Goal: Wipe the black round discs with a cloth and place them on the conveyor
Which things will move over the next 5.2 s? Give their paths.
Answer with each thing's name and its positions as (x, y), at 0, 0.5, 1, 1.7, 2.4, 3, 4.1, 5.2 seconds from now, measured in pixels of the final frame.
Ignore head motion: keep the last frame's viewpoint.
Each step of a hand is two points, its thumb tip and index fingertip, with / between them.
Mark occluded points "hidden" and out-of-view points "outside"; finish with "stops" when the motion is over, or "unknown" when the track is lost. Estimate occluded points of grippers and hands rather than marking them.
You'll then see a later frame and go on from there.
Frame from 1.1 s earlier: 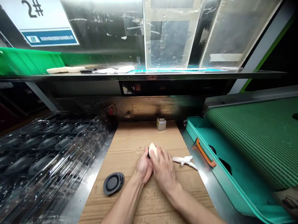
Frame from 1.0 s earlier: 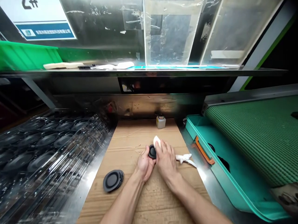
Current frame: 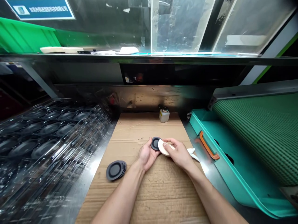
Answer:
white round wiping pad: (163, 147) (159, 146) (165, 151) (165, 141) (160, 138) (172, 138) (155, 149) (161, 148)
left hand: (153, 138)/(159, 138) (155, 138)/(160, 139) (154, 138)/(159, 139) (153, 137)/(160, 137) (156, 139)/(161, 138) (146, 137)/(154, 136) (153, 139)/(159, 137) (152, 138)/(159, 136)
right hand: (164, 144)/(161, 142) (164, 144)/(160, 141) (166, 146)/(161, 145) (168, 142)/(166, 135) (160, 143)/(160, 137) (174, 138)/(175, 132) (160, 145)/(159, 136) (161, 144)/(158, 142)

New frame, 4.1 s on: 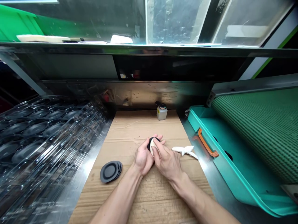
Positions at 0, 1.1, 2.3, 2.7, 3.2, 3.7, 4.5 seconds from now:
black round disc: (152, 143) (152, 141) (154, 144) (154, 142) (153, 134) (152, 142) (103, 173)
white round wiping pad: (153, 146) (159, 146) (157, 139) (167, 132) (164, 140) (162, 144) (158, 150)
left hand: (151, 136)/(157, 134) (149, 136)/(156, 133) (154, 137)/(159, 134) (150, 136)/(156, 134) (154, 138)/(147, 126) (159, 147)/(143, 126) (110, 165)/(110, 157)
right hand: (158, 142)/(157, 133) (159, 142)/(156, 139) (161, 137)/(162, 137) (170, 131)/(170, 131) (167, 139)/(166, 138) (162, 148)/(161, 145) (160, 146)/(161, 144)

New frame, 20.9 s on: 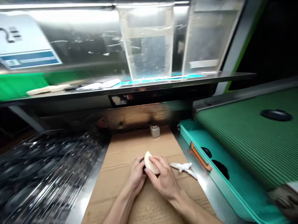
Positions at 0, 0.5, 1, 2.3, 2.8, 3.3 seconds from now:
white round wiping pad: (150, 163) (138, 164) (145, 152) (149, 162) (151, 152) (149, 155)
black round disc: (144, 167) (141, 159) (140, 162) (144, 163) stops
left hand: (146, 159)/(147, 157) (135, 159)/(141, 156) (137, 159)/(141, 156) (141, 159)/(145, 155) stops
right hand: (151, 169)/(151, 157) (139, 172)/(137, 162) (145, 169)/(142, 161) (151, 163)/(148, 160) (150, 158)/(151, 157) (148, 162)/(150, 161)

